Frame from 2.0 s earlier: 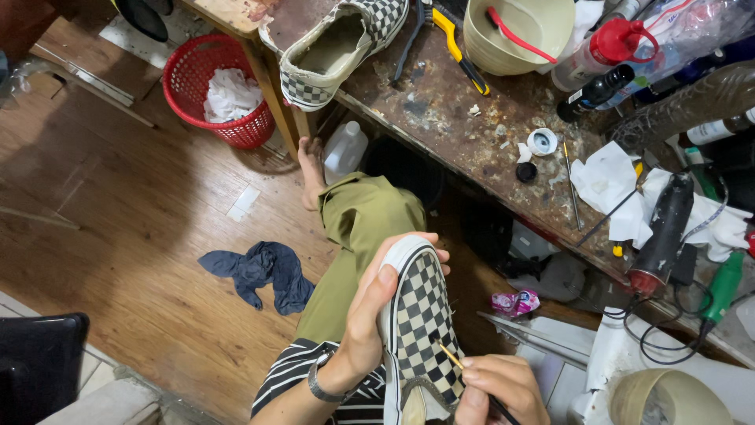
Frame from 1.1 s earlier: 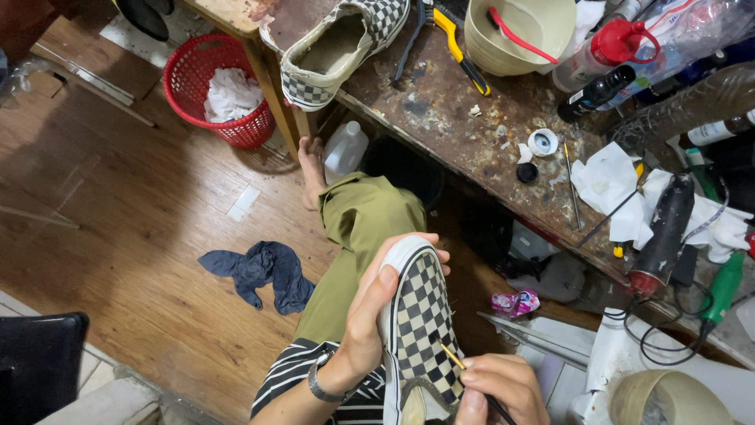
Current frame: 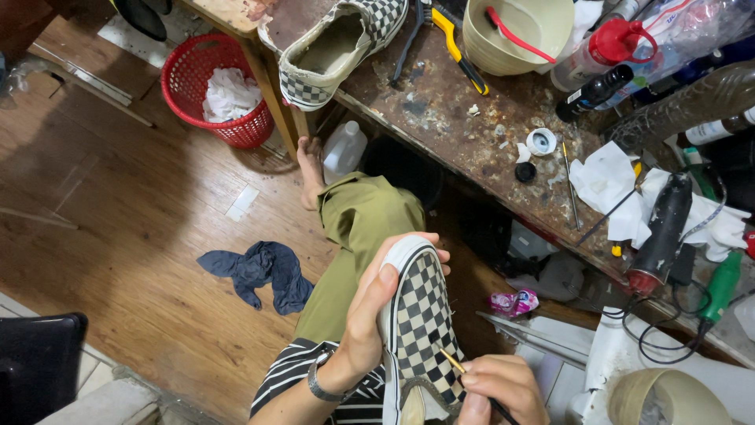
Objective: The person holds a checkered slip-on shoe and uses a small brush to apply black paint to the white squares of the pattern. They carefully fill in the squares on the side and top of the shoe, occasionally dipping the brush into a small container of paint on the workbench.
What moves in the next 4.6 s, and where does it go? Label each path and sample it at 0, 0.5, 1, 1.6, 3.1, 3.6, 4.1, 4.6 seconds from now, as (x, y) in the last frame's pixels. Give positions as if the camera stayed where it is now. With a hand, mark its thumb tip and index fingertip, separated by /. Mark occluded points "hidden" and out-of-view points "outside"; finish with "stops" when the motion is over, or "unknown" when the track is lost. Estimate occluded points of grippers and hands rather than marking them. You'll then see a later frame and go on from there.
checkered slip-on shoe: (419, 336) (419, 336) (418, 336) (418, 336) (418, 335) (418, 336) (429, 332) (438, 328)
small black-handled paintbrush: (495, 405) (496, 405) (497, 402) (494, 405) (495, 401) (546, 279) (575, 208) (570, 206)
right hand: (481, 389)/(467, 384) (482, 390)/(470, 387) (480, 389)/(470, 380) (478, 391)/(467, 380) (478, 389)/(467, 377) (537, 355)/(525, 350) (553, 194)/(550, 191) (547, 191)/(543, 186)

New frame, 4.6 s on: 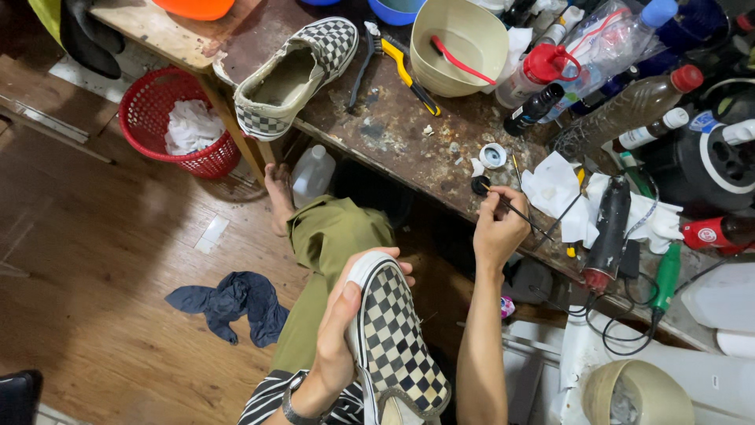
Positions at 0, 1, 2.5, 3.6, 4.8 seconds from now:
checkered slip-on shoe: (395, 346) (389, 344) (376, 359) stops
small black-handled paintbrush: (520, 215) (462, 383) (450, 411) stops
left hand: (355, 291)/(395, 261) (348, 297)/(388, 260) (334, 313)/(376, 265) stops
right hand: (498, 203)/(494, 198) (470, 397)/(464, 383) (439, 408)/(428, 396) (437, 403)/(426, 398) (433, 397)/(425, 393)

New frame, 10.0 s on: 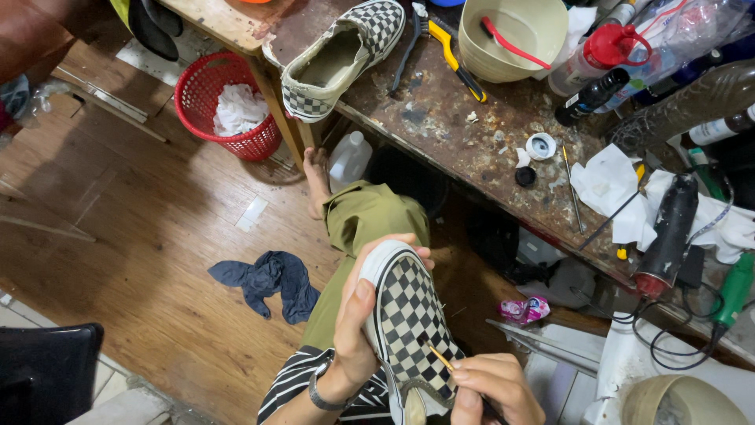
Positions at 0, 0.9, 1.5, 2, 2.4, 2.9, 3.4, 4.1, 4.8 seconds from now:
checkered slip-on shoe: (408, 335) (416, 337) (425, 414) (424, 420) (421, 421) stops
small black-handled paintbrush: (484, 401) (527, 398) (539, 360) (524, 359) (520, 362) (515, 361) stops
left hand: (368, 291)/(410, 247) (384, 270)/(432, 248) (470, 330)/(496, 377) (475, 335)/(519, 342) (476, 336)/(519, 368) (473, 332)/(513, 372) (473, 334)/(507, 374) (472, 328)/(497, 368) (470, 329)/(496, 366)
right hand: (467, 389)/(459, 382) (514, 395)/(509, 384) (510, 392)/(488, 400) (477, 389)/(475, 408) (468, 394)/(474, 412) (461, 391)/(468, 413) (464, 389)/(468, 410) (462, 390)/(466, 411) (458, 388)/(463, 410)

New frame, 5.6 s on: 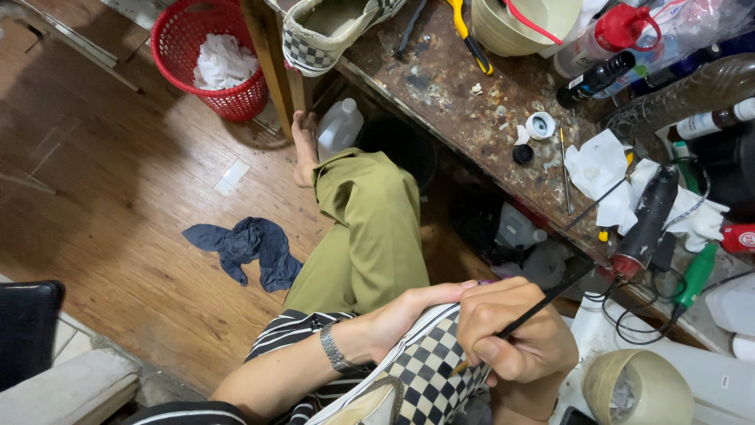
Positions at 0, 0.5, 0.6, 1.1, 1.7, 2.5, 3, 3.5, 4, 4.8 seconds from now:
checkered slip-on shoe: (416, 375) (417, 375) (417, 374) (413, 361) (400, 374) (401, 386) (400, 386) (401, 386) (411, 346) (425, 347)
small black-handled paintbrush: (527, 315) (528, 315) (528, 315) (581, 299) (523, 346) (534, 375) (531, 380) (529, 379) (521, 370) (550, 376)
left hand: (472, 290)/(493, 325) (474, 289)/(492, 329) (473, 291)/(497, 327) (442, 288)/(483, 293) (454, 304)/(476, 312) (461, 307)/(485, 320) (462, 308)/(485, 321) (462, 305)/(485, 318) (436, 254)/(457, 255) (445, 254)/(468, 256)
right hand: (481, 345)/(476, 365) (480, 341)/(480, 364) (480, 342)/(480, 365) (589, 303)/(562, 321) (477, 352)/(465, 364) (479, 381)/(469, 387) (475, 386)/(463, 391) (475, 382)/(462, 390) (498, 362)/(485, 351) (507, 360)/(482, 365)

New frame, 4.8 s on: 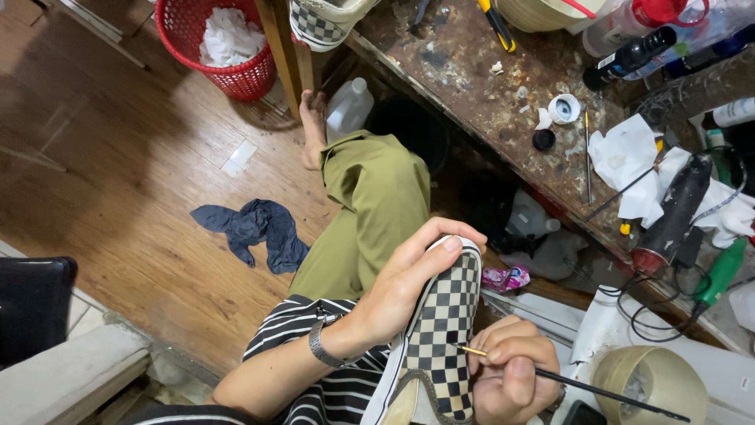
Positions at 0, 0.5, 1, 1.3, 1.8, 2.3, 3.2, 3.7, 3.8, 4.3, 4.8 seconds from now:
checkered slip-on shoe: (433, 345) (432, 343) (433, 343) (433, 344) (431, 343) (430, 343) (430, 342) (432, 321) (432, 318) (425, 314) (424, 317)
small black-handled paintbrush: (566, 380) (565, 379) (565, 380) (565, 382) (566, 382) (562, 382) (554, 379) (520, 379) (506, 378) (481, 382) (479, 384)
left hand: (458, 247)/(483, 250) (457, 246)/(481, 249) (459, 247)/(482, 249) (459, 248)/(482, 248) (457, 247)/(481, 249) (454, 246)/(480, 249) (454, 246)/(478, 249) (410, 243)/(443, 227) (398, 243)/(431, 223) (391, 242)/(424, 219) (393, 248)/(422, 222)
right hand: (520, 361)/(493, 364) (517, 356)/(490, 361) (516, 359)/(489, 362) (516, 360)/(489, 363) (514, 361)/(487, 364) (511, 360)/(486, 363) (513, 359)/(487, 358) (508, 388)/(513, 362) (494, 400)/(495, 375) (469, 376)/(465, 366) (462, 366)/(456, 364)

